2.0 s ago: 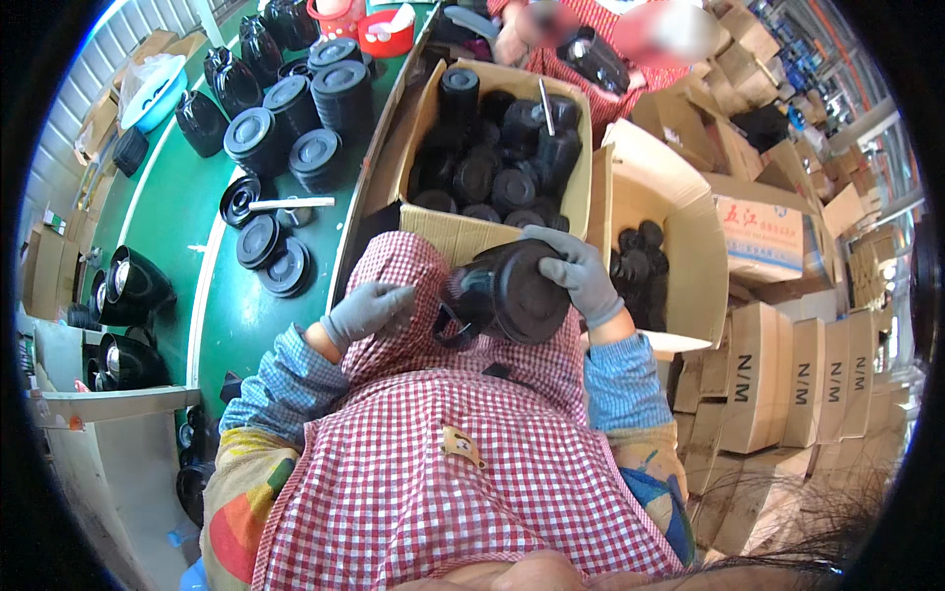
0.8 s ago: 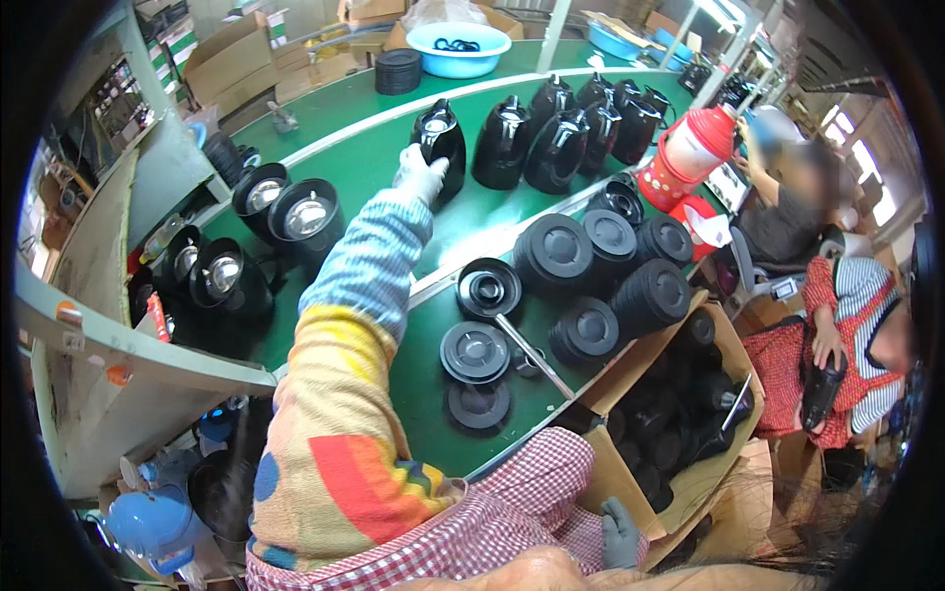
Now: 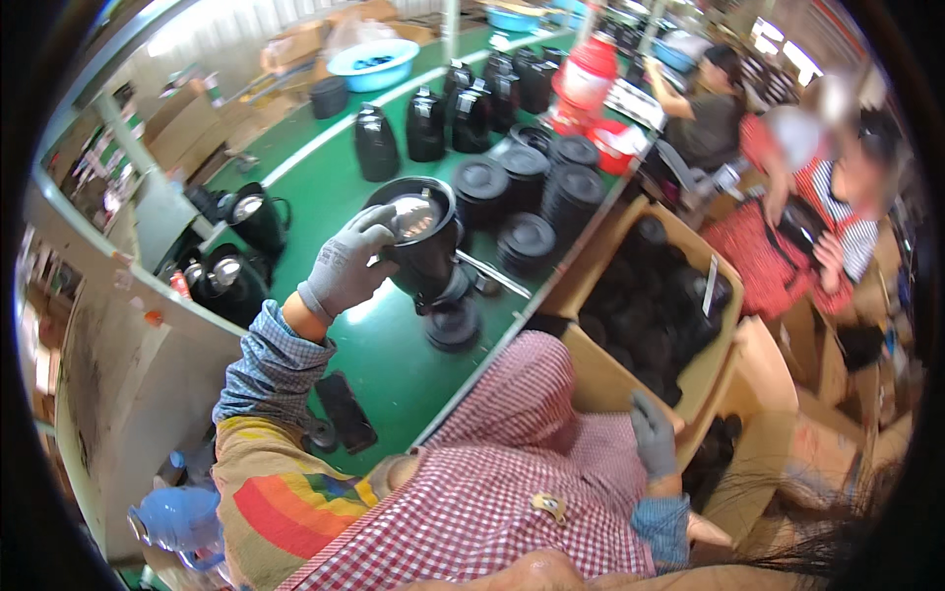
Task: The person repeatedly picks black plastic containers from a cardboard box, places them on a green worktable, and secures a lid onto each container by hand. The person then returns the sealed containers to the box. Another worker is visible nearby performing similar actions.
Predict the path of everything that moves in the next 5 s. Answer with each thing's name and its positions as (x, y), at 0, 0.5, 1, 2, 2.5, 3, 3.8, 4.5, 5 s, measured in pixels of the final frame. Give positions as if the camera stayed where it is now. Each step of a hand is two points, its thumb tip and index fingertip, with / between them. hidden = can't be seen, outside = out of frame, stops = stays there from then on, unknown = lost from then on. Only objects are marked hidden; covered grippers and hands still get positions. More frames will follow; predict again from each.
black plastic jug: (418, 239) (613, 445) (611, 456) (605, 434) (630, 426) (615, 450) (613, 454) (624, 428) (606, 439)
round black lid: (579, 185) (579, 185) (579, 185) (571, 181) (665, 384) (629, 437) (628, 441) (636, 428) (622, 427)
left hand: (389, 269)/(389, 244) (574, 404)/(598, 409) (611, 424)/(621, 407) (562, 211)/(568, 180) (631, 374)/(639, 364) (626, 411)/(628, 422) (609, 433)/(620, 427) (637, 398)/(635, 399) (625, 404)/(631, 406)
right hand: (632, 415)/(635, 396) (631, 480)/(651, 410) (599, 480)/(648, 449) (657, 423)/(651, 400) (696, 394)/(663, 373) (631, 443)/(627, 443) (626, 433)/(620, 425) (558, 452)/(571, 401) (596, 452)/(606, 402)

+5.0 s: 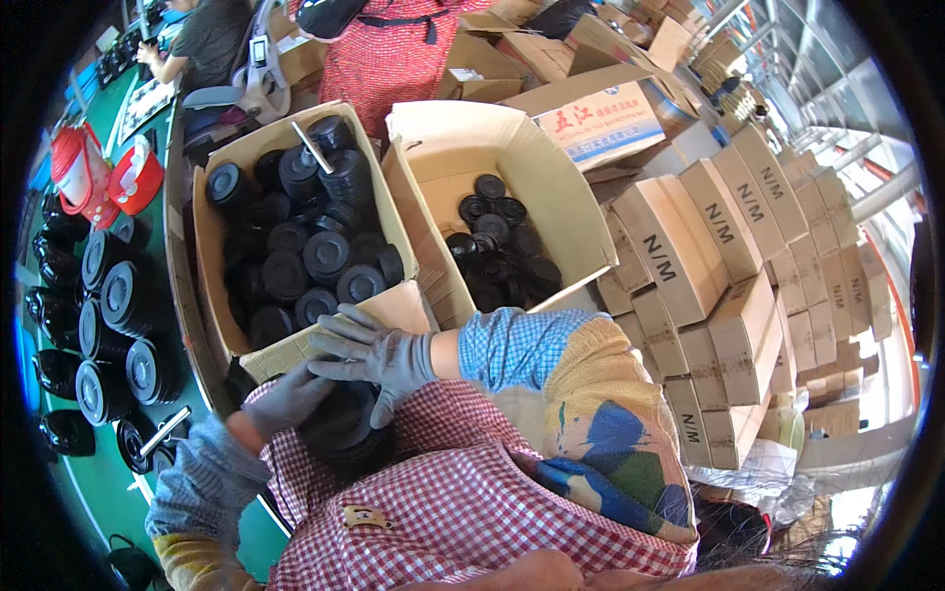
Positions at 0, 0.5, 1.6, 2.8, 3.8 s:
black plastic jug: (347, 431) (347, 407) (344, 447) (356, 448) (326, 411)
round black lid: (338, 412) (346, 397) (342, 423) (356, 430) (356, 372)
left hand: (328, 374)/(339, 361) (356, 357)/(361, 347) (356, 380)/(359, 374) (355, 390)/(366, 377) (271, 454)/(298, 460)
right hand: (362, 440)/(304, 413) (339, 477)/(290, 462) (377, 460)/(325, 452) (397, 451)/(334, 447) (336, 359)/(319, 327)

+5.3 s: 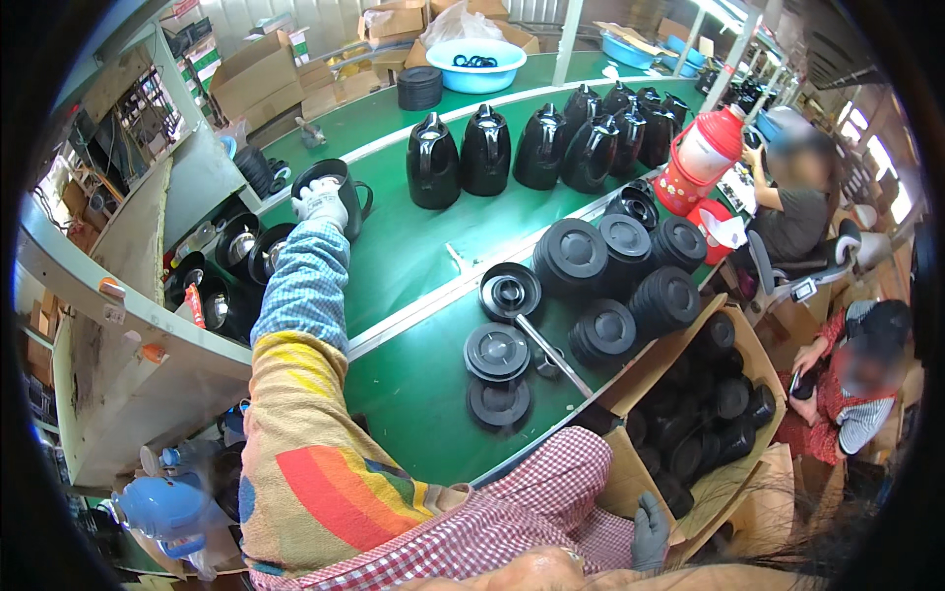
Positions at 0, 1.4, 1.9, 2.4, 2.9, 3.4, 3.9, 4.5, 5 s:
black plastic jug: (331, 201) (606, 571) (622, 562) (632, 562) (625, 572) (613, 570) (610, 570) (609, 560) (617, 550)
round black lid: (607, 328) (607, 328) (607, 328) (668, 365) (642, 563) (630, 563) (627, 562) (635, 548) (637, 541)
left hand: (335, 199)/(331, 184) (599, 519)/(624, 536) (594, 345)/(604, 310) (622, 372)/(654, 348) (657, 533)/(651, 544) (643, 545)/(642, 550) (635, 553)/(638, 552) (363, 208)/(362, 190) (255, 236)/(250, 232)
right hand: (639, 515)/(646, 498) (627, 578)/(656, 561) (617, 566)/(635, 544) (704, 538)/(719, 518) (655, 575)/(638, 562) (638, 566)/(631, 562) (641, 565)/(627, 557) (649, 559)/(637, 554) (651, 550)/(639, 545)

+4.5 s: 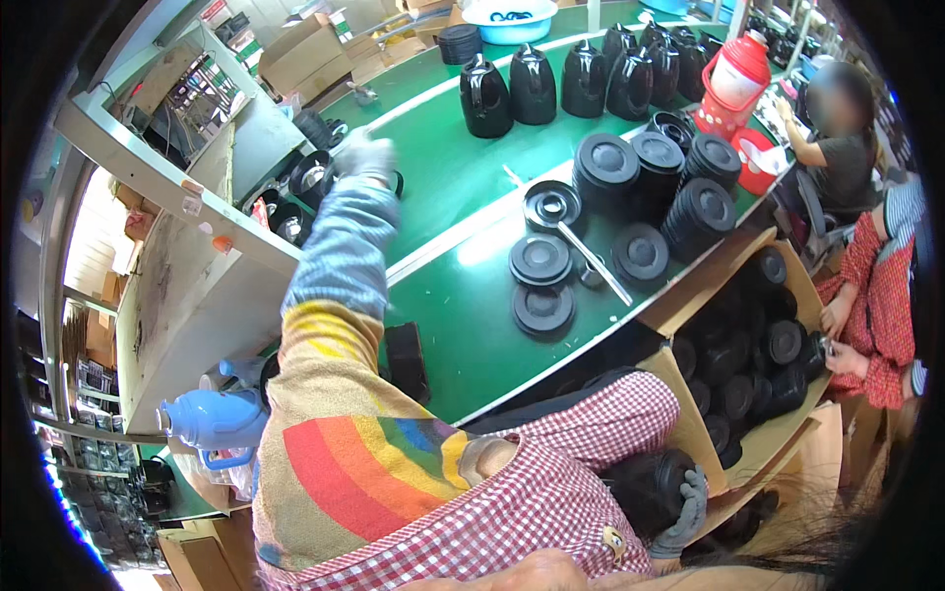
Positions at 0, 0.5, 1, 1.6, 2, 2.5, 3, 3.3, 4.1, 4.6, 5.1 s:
pair of black plastic jugs: (334, 177) (340, 198) (386, 137) (774, 260) (775, 299) (821, 384) hidden hidden hidden hidden hidden
left hand: (413, 133)/(411, 120) (320, 181)/(316, 179) (379, 119)/(379, 108) (799, 227)/(797, 210) (809, 256)/(808, 251) (666, 479)/(688, 460) (680, 489)/(690, 483) (680, 485)/(685, 484) (672, 480)/(677, 479) (676, 479)/(717, 425) (666, 468)/(707, 425)
right hand: (689, 499)/(677, 493) (692, 486)/(680, 479) (693, 484)/(679, 472) (690, 488)/(683, 473) (683, 496)/(687, 473) (667, 513)/(694, 469) (677, 504)/(689, 481) (664, 507)/(680, 483) (668, 502)/(678, 475) (675, 510)/(687, 473) (676, 494)/(695, 465)

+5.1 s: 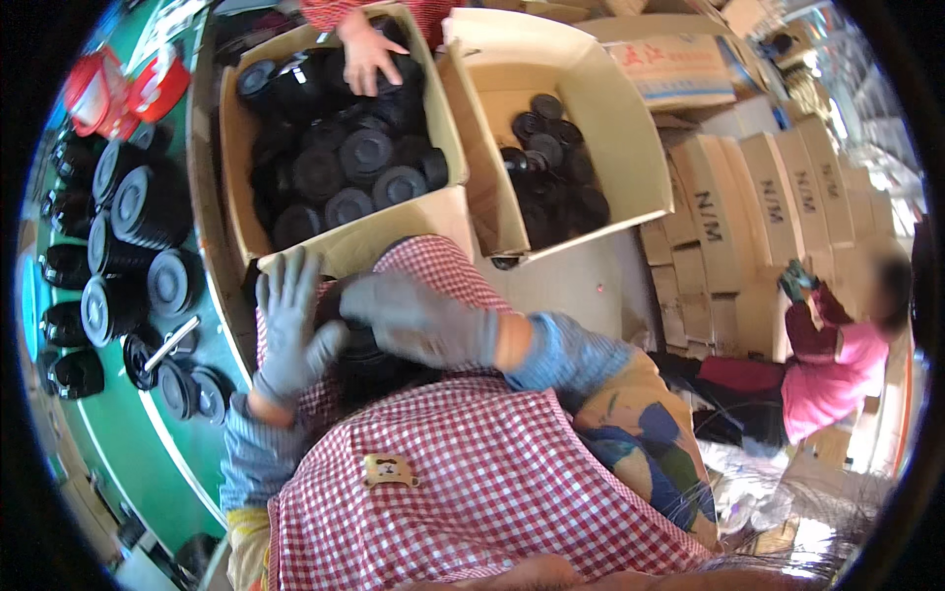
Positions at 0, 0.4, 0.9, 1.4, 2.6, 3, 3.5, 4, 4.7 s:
black plastic jug: (376, 355) (366, 343) (370, 337) (359, 336) (374, 332) (383, 333) (331, 404) (94, 431) (88, 409)
round black lid: (366, 321) (367, 319) (372, 319) hidden hidden (380, 311) (400, 407) hidden hidden
left hand: (348, 327)/(314, 259) (316, 305)/(305, 266) (375, 295)/(392, 271) (406, 278)/(423, 259) (423, 291)/(415, 283) (276, 269)/(290, 262) (277, 384)/(324, 379) (105, 434)/(105, 438) (152, 501)/(141, 516)
right hand: (371, 332)/(357, 283) (376, 396)/(333, 336) (414, 339)/(350, 291) (373, 394)/(320, 371) (370, 390)/(322, 375) (366, 300)/(347, 279) (363, 460)/(300, 381) (345, 296)/(330, 281) (342, 274)/(333, 259)

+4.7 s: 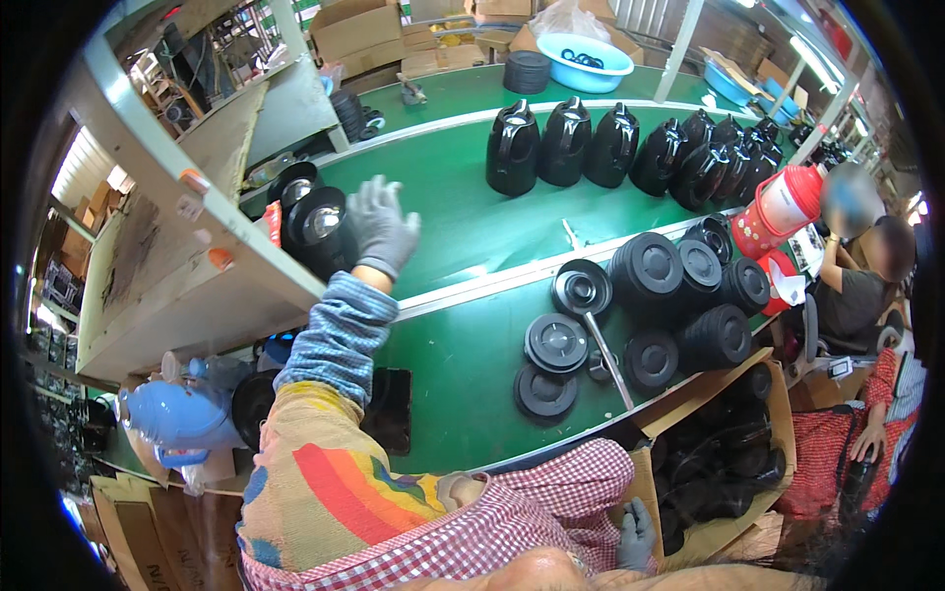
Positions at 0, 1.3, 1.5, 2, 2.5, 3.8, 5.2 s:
black plastic jug: (320, 229) (596, 560) (588, 557) (585, 546) (585, 546) (585, 546) (585, 557)
stack of black lids: (691, 493) (691, 493) (691, 493) (680, 488) (679, 487) (665, 359) (696, 399)
round black lid: (696, 497) (696, 497) (696, 497) (681, 486) (677, 486) (667, 358) (630, 566)
left hand: (412, 216)/(394, 184) (568, 574)/(588, 565) (567, 578)/(583, 568) (638, 498)/(645, 493) (647, 507)/(653, 501) (654, 334)/(653, 317) (642, 547)/(640, 549)
right hand: (627, 516)/(634, 501) (623, 570)/(643, 551) (614, 566)/(629, 547) (685, 496)/(684, 510) (689, 483)/(690, 490) (684, 358)/(689, 361) (647, 573)/(664, 556)

